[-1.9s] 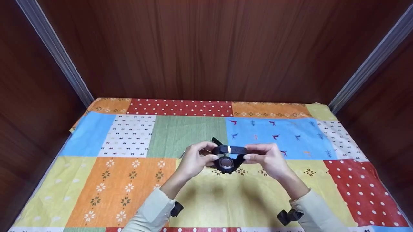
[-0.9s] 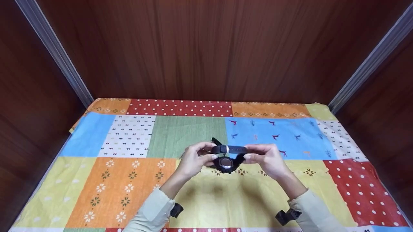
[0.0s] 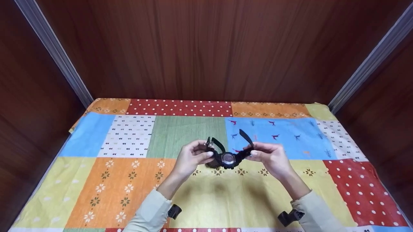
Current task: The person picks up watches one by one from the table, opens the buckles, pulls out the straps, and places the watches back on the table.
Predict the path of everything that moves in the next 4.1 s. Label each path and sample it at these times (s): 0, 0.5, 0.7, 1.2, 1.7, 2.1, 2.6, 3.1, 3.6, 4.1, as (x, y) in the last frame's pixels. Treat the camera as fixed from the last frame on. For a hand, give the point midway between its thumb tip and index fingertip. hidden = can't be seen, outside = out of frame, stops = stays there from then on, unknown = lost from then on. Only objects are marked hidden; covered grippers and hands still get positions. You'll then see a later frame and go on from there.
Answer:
chunky black sports watch: (228, 159) (228, 162) (229, 167) (228, 172) (227, 174) (229, 171) (238, 167) (244, 167) (244, 170) (242, 167)
left hand: (215, 149) (216, 150) (218, 151) (219, 153) (219, 154) (221, 152) (227, 149) (233, 146) (233, 149) (233, 151)
right hand: (253, 148) (250, 150) (249, 152) (245, 157) (244, 159) (245, 156) (253, 151) (259, 151) (259, 154) (257, 157)

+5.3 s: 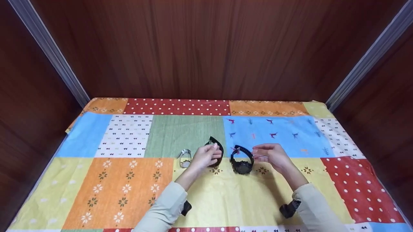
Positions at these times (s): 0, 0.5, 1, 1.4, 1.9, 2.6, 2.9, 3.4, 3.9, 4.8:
small watch with white strap: (185, 159) (185, 159) (185, 159) (185, 159) (185, 159) (185, 159) (185, 159) (185, 159) (185, 159) (196, 153)
left hand: (221, 143) (206, 137) (195, 139) (188, 144) (182, 148) (182, 155) (183, 155) (183, 156) (183, 157) (193, 152)
right hand: (257, 148) (253, 145) (243, 146) (236, 151) (228, 152) (211, 156) (205, 157) (198, 159) (197, 161) (209, 152)

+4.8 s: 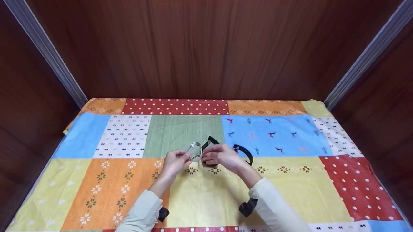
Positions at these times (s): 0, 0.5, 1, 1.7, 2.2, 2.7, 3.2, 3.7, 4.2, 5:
small watch with white strap: (195, 153) (205, 153) (214, 151) (225, 153) (226, 153) (227, 156) (224, 159) stops
left hand: (192, 152) (201, 152) (211, 152) (222, 153) (223, 151) (229, 151) (228, 152) stops
right hand: (208, 152) (218, 149) (227, 148) (234, 152) (235, 154) (235, 159) (232, 155) stops

